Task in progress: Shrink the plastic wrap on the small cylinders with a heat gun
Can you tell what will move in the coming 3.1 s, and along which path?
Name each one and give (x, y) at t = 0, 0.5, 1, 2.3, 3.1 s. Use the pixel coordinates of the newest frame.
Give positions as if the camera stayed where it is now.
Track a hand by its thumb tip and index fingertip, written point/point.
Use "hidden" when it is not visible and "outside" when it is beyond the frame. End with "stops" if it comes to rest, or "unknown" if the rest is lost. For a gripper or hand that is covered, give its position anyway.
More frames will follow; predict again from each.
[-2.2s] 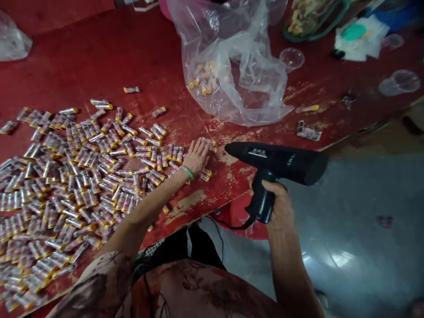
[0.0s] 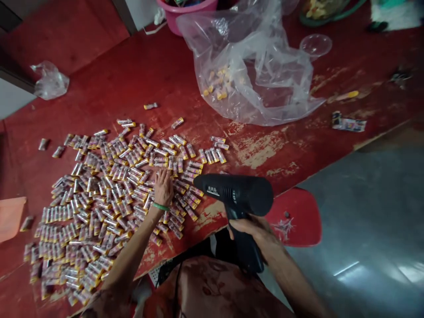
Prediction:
black heat gun: (238, 198) (241, 160) hidden (310, 130) hidden
left hand: (170, 180)/(171, 171) (188, 175)/(184, 164) (206, 157)/(204, 148) (174, 130)/(176, 122) (207, 135)/(203, 128)
right hand: (232, 216)/(231, 215) (233, 180)/(236, 182) unknown

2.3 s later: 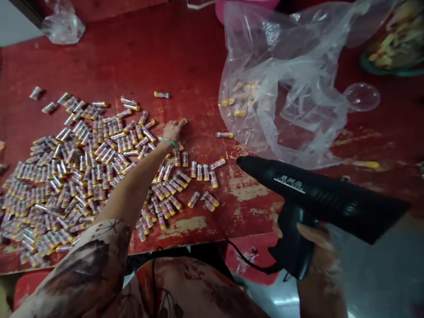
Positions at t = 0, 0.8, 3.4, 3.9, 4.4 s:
black heat gun: (310, 201) hidden (222, 218) (271, 228) (231, 253)
small bunch of wrapped cylinders: (210, 201) (210, 201) (210, 201) (211, 202) (189, 188)
left hand: (178, 129)/(183, 121) (208, 148)/(207, 139) (153, 185)/(154, 181) (210, 219)/(216, 206) (185, 200)/(194, 189)

